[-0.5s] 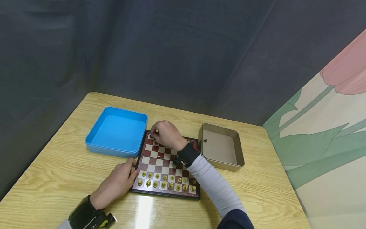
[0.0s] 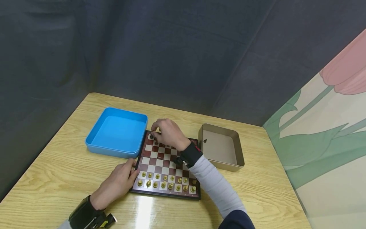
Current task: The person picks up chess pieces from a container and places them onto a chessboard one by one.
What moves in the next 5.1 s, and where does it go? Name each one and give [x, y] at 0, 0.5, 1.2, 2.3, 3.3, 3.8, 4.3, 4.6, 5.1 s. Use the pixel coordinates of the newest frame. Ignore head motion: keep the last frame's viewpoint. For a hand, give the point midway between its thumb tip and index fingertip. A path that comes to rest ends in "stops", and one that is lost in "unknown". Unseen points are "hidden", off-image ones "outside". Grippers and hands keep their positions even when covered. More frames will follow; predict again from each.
dark chess pawn: [205, 141] [205, 141] [205, 141] [205, 141] [206, 140] [205, 133] [197, 129] [189, 128] [177, 126]
right hand: [156, 132] [174, 124] [197, 127] [209, 139] [210, 140] [210, 133] [201, 127] [193, 126] [181, 125]

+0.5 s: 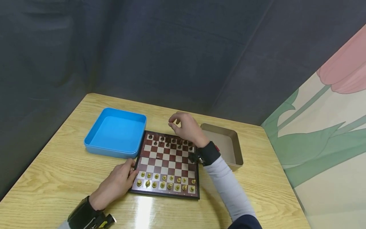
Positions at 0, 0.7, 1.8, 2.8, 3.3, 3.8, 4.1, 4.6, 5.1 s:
dark chess pawn: [204, 140] [204, 140] [204, 140] [205, 139] [204, 133] [196, 129] [188, 127] [176, 126] [164, 127]
right hand: [173, 124] [196, 127] [208, 139] [209, 140] [209, 133] [200, 127] [192, 126] [180, 125] [168, 126]

